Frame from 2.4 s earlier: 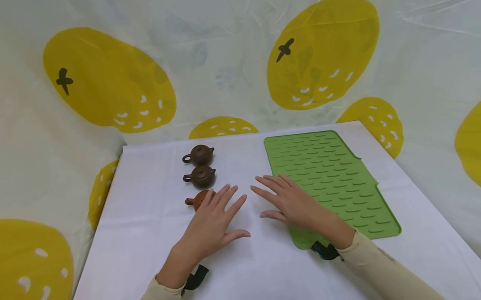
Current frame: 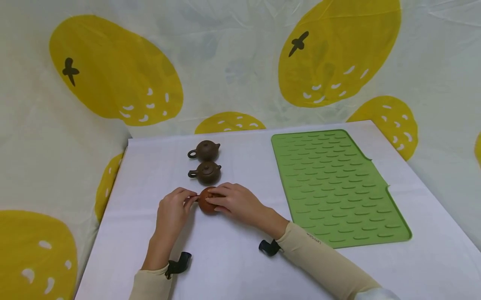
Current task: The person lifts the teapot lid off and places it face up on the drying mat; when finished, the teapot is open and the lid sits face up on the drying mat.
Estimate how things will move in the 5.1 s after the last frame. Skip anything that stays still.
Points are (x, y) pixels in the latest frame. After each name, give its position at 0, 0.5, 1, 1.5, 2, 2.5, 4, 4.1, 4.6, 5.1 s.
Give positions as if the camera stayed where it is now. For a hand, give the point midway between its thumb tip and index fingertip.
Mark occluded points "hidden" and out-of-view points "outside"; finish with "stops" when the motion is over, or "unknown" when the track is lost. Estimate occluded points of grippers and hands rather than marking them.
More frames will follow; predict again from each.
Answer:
red-orange clay teapot lid: (210, 196) (210, 196) (210, 196) (215, 193) (235, 191) (272, 191) (308, 215) (308, 214) (309, 211) (309, 210)
right hand: (216, 206) (215, 205) (215, 205) (220, 200) (239, 198) (274, 197) (313, 212) (313, 211) (313, 208) (314, 205)

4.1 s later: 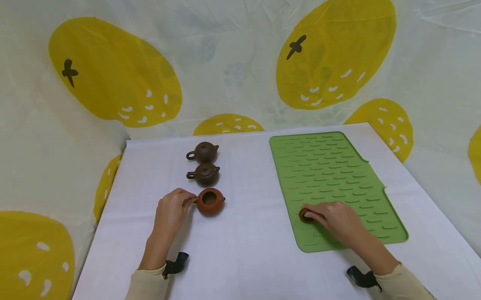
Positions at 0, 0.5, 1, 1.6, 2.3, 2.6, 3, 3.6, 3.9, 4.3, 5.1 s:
right hand: (311, 212) (311, 208) (312, 206) (312, 206) (313, 206) (311, 200) (293, 189) (247, 181) (235, 177) (218, 173) (211, 176)

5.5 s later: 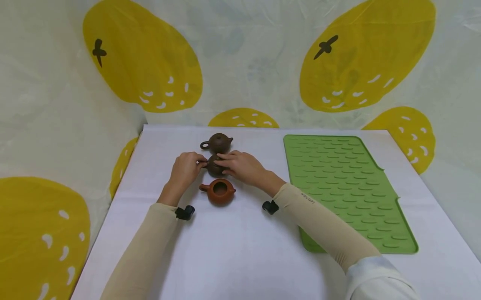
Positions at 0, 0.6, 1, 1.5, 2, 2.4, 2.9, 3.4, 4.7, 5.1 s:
small dark brown teapot lid: (217, 161) (217, 160) (218, 157) (224, 151) (239, 151) (255, 152) (287, 158) (302, 175) (310, 195) (310, 194)
right hand: (223, 168) (223, 168) (224, 166) (228, 160) (244, 157) (260, 158) (291, 161) (307, 178) (316, 195) (317, 192)

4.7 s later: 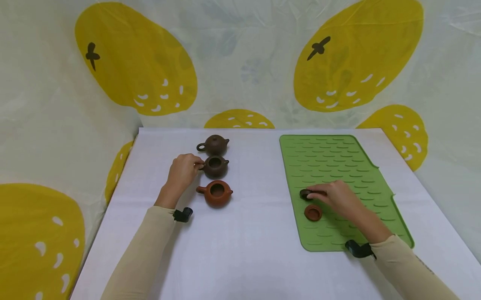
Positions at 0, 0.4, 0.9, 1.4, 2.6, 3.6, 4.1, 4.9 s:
left hand: (207, 164) (207, 164) (207, 164) (208, 164) (207, 164) (209, 166) (206, 153) (207, 140)
right hand: (313, 194) (313, 191) (314, 190) (314, 188) (314, 187) (300, 172) (261, 159) (224, 147)

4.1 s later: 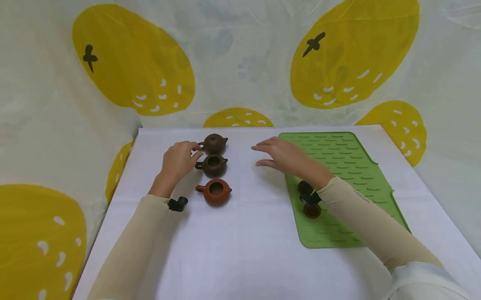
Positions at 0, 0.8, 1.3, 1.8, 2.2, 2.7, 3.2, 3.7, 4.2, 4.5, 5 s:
larger dark brown teapot lid: (214, 141) (214, 141) (213, 141) (213, 141) (213, 141) (212, 140) (214, 137) (222, 131) (237, 131) (248, 134) (275, 140)
left hand: (205, 152) (205, 139) stops
right hand: (259, 157) (223, 146) (220, 146) (219, 147) (218, 146) (218, 146) (220, 143) (228, 138) (240, 135) (253, 137) (279, 142)

